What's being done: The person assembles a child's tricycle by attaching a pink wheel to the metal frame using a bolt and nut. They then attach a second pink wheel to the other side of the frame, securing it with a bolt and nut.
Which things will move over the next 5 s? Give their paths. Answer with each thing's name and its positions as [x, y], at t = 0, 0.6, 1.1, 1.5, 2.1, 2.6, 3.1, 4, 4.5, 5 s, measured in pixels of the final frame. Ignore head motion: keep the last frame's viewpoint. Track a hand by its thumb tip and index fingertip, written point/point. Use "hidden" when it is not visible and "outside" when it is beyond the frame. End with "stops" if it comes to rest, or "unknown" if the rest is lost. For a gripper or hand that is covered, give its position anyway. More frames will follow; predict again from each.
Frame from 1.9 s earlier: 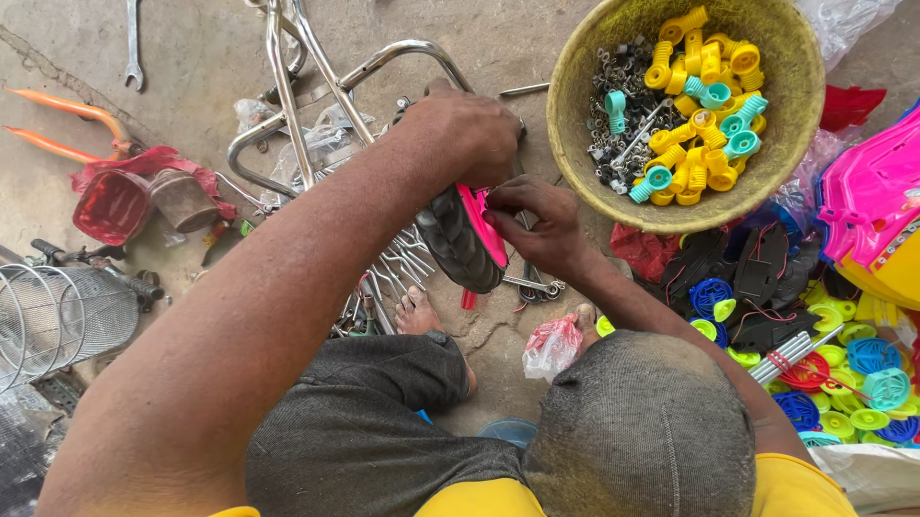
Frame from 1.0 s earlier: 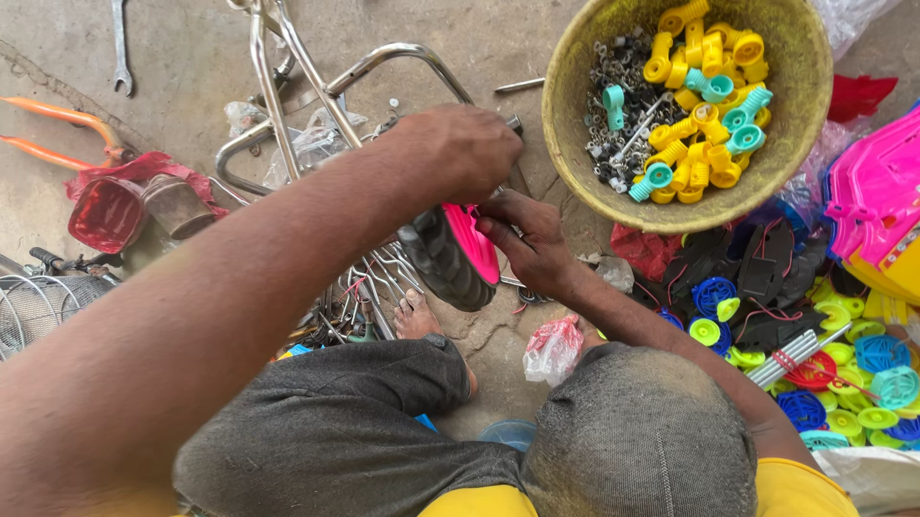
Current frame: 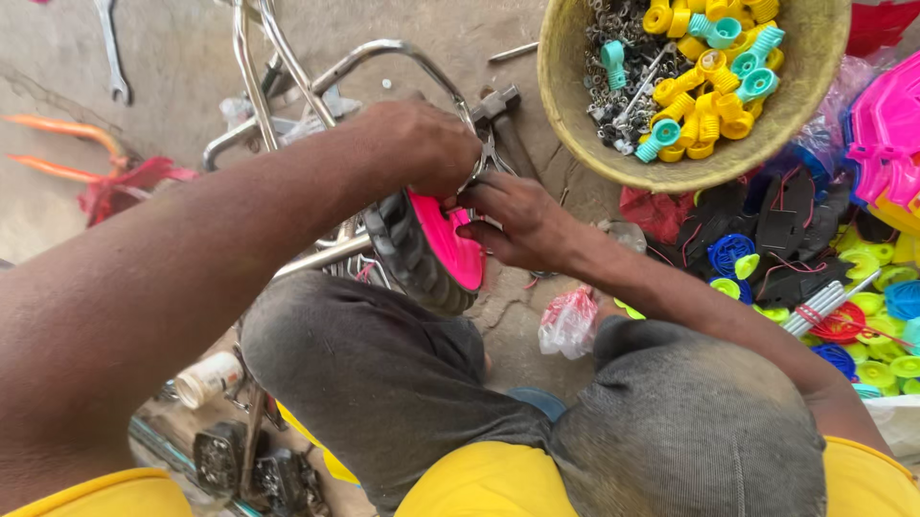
pink wheel with black tire: [428, 237] [425, 243] [423, 242] [424, 246] [424, 205] [443, 189] [444, 184] [430, 190] [438, 179] [444, 173]
left hand: [452, 210]/[448, 189] [454, 207]/[450, 191] [451, 207]/[459, 179] [453, 198]/[464, 178] [537, 286]/[538, 285] [489, 201]/[502, 169] [489, 197]/[496, 172] [487, 188]/[478, 161] [490, 178]/[485, 148] [497, 172]/[501, 153]
right hand: [468, 232]/[457, 207] [468, 213]/[453, 212] [464, 246]/[452, 223] [467, 244]/[454, 231] [475, 219]/[453, 200] [489, 199]/[470, 183] [482, 192]/[471, 176] [463, 203]/[456, 189] [462, 181]/[449, 165] [454, 151]/[455, 142]

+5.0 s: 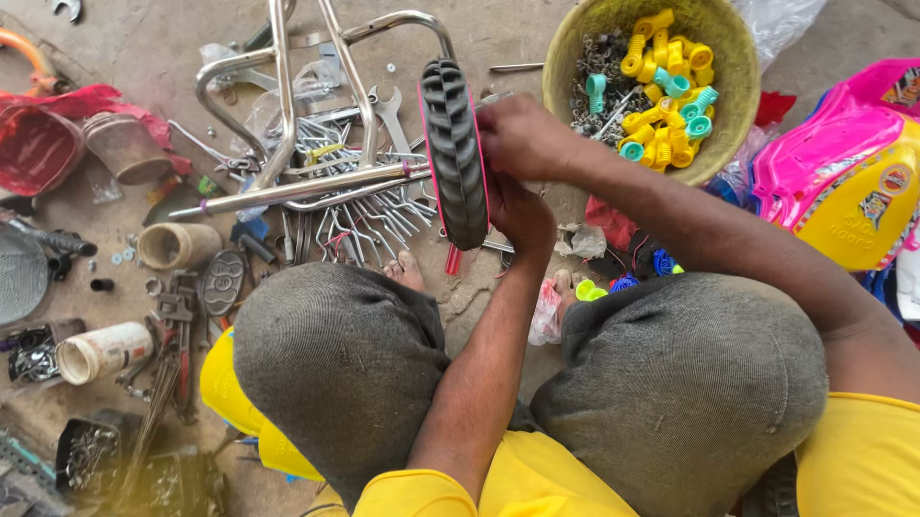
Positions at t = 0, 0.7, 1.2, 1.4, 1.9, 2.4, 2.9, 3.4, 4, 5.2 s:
chrome tricycle frame: [319, 79] [319, 79] [319, 79] [319, 79] [319, 79] [319, 79] [306, 88] [330, 84] [333, 31] [333, 24]
pink wheel with black tire: [454, 154] [449, 162] [444, 164] [451, 157] [451, 159] [435, 166] [435, 166] [458, 153] [503, 63] hidden
left hand: [498, 164]/[503, 149] [549, 258]/[533, 249] [504, 217]/[457, 190] [498, 219]/[462, 200] [495, 211]/[462, 201] [500, 219]/[451, 199] [150, 219]/[186, 205] [195, 195]/[223, 196] [256, 167]/[305, 203] [210, 170]/[249, 156]
right hand: [473, 131]/[473, 125] [487, 174]/[476, 151] [494, 176]/[477, 148] [493, 174]/[484, 150] [480, 164]/[488, 152] [488, 172]/[480, 141] [486, 162]/[485, 157] [487, 149]/[478, 155] [623, 36]/[591, 60] unknown

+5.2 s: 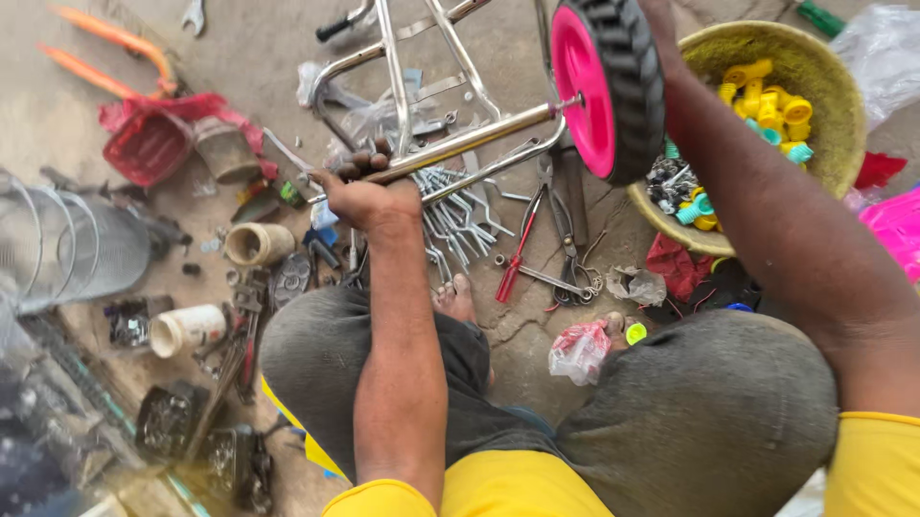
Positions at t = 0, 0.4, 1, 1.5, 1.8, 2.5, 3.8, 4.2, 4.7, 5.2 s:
chrome tricycle frame: [428, 55] outside outside [492, 20] [501, 29] [495, 16] [496, 20] [512, 10] stops
pink wheel with black tire: hidden outside [499, 161] [556, 163] stops
olive basin of small parts: [747, 136] [747, 136] [747, 136] [768, 138] [779, 134] stops
left hand: [307, 178]/[344, 170] outside outside/[504, 7] [588, 12]/[575, 60] [601, 23]/[584, 66] [589, 93]/[580, 92] [595, 108]/[574, 92] [574, 103]/[571, 58] [517, 61]/[509, 49] [552, 75]/[558, 57]

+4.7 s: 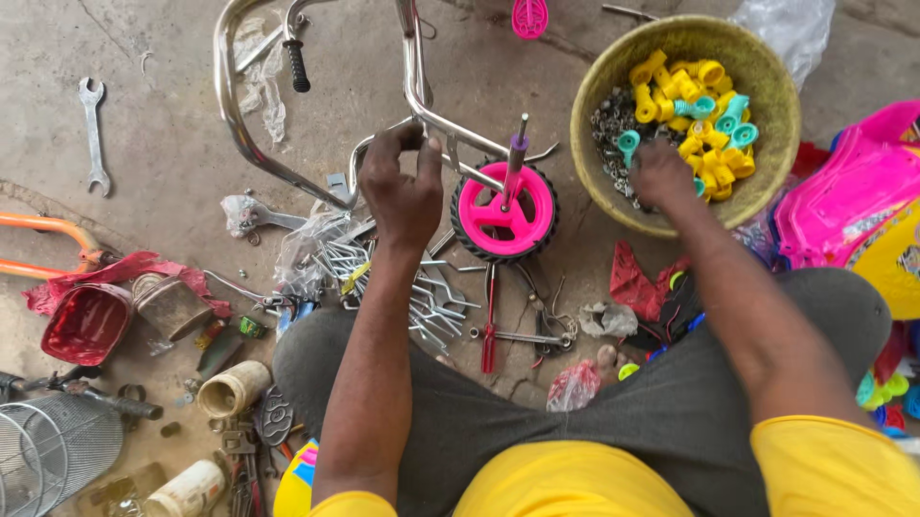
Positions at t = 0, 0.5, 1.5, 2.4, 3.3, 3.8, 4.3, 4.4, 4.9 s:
chrome tricycle frame: [420, 108] [420, 108] [396, 94] [440, 93] stops
pink wheel with black tire: hidden hidden hidden outside outside outside outside [775, 163] [355, 38]
left hand: [428, 139]/[417, 131] [465, 142]/[464, 126] [475, 126]/[470, 88] outside outside outside [844, 269]/[838, 199] [687, 188]/[668, 112] [320, 107]/[349, 79]
right hand: [631, 161]/[635, 152] [621, 118]/[612, 90] [502, 81]/[503, 53] [901, 346]/[915, 336] outside outside outside [911, 256]/[875, 238] [653, 173]/[649, 168]

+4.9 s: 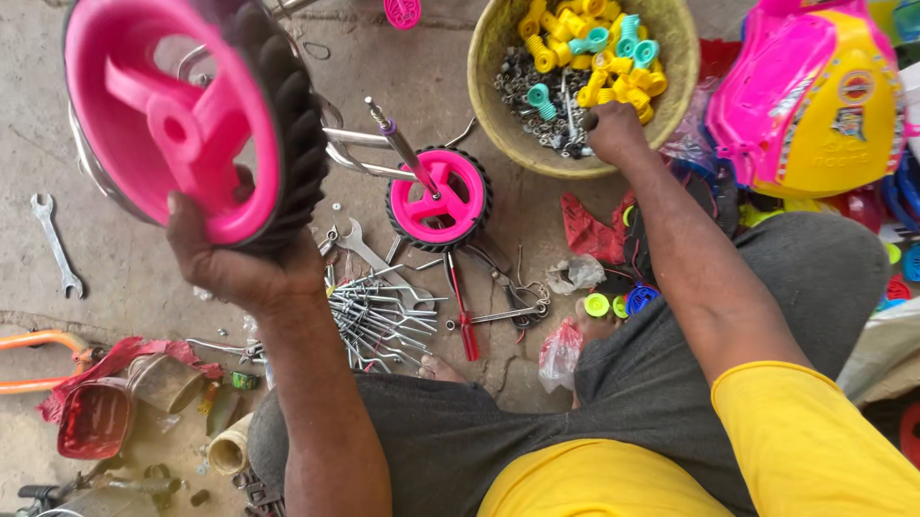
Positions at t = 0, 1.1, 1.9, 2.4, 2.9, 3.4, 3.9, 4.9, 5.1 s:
pink wheel with black tire: [187, 122] [247, 113] [202, 116] [167, 112] [166, 131] [336, 107] [362, 117] [378, 111] [382, 108]
left hand: [176, 201]/[209, 158] [203, 183]/[233, 160] [164, 196]/[195, 173] [148, 202]/[178, 173] [138, 209]/[170, 181] [252, 160]/[261, 133] [279, 152]/[293, 134] [282, 141]/[296, 113] [255, 150]/[309, 152]
right hand: [590, 139]/[585, 135] [566, 167]/[566, 154] [523, 107]/[525, 102] [410, 145]/[405, 122] [400, 152]/[399, 130] [441, 70]/[425, 62] [437, 24]/[426, 40] [427, 49]/[440, 54] [430, 37]/[450, 43]

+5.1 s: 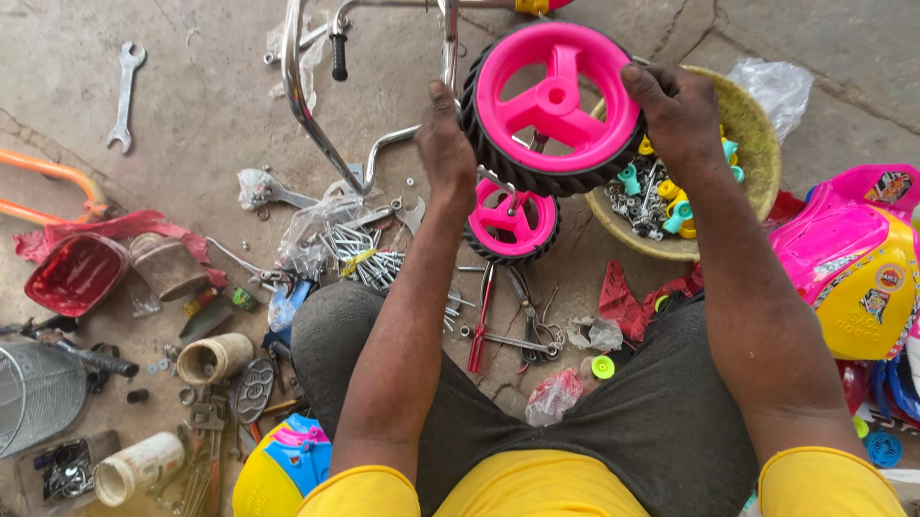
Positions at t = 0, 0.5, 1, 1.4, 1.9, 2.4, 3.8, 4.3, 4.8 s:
pink wheel with black tire: [555, 103] [556, 118] [549, 121] [549, 132] [544, 142] [542, 139] [543, 130] [541, 133] [549, 138]
left hand: [440, 85]/[464, 111] [531, 62]/[495, 43] [528, 81]/[516, 54] [528, 90]/[511, 47] [528, 105]/[511, 64] [526, 104]/[511, 75] [534, 90]/[523, 64] [528, 92]/[524, 66] [534, 98]/[529, 73]
right hand: [628, 69]/[629, 83] [584, 88]/[587, 78] [588, 106]/[586, 92] [583, 117]/[581, 103] [577, 124]/[580, 115] [583, 116]/[572, 104] [555, 116]/[550, 110] [552, 122]/[551, 99] [553, 125]/[554, 117]

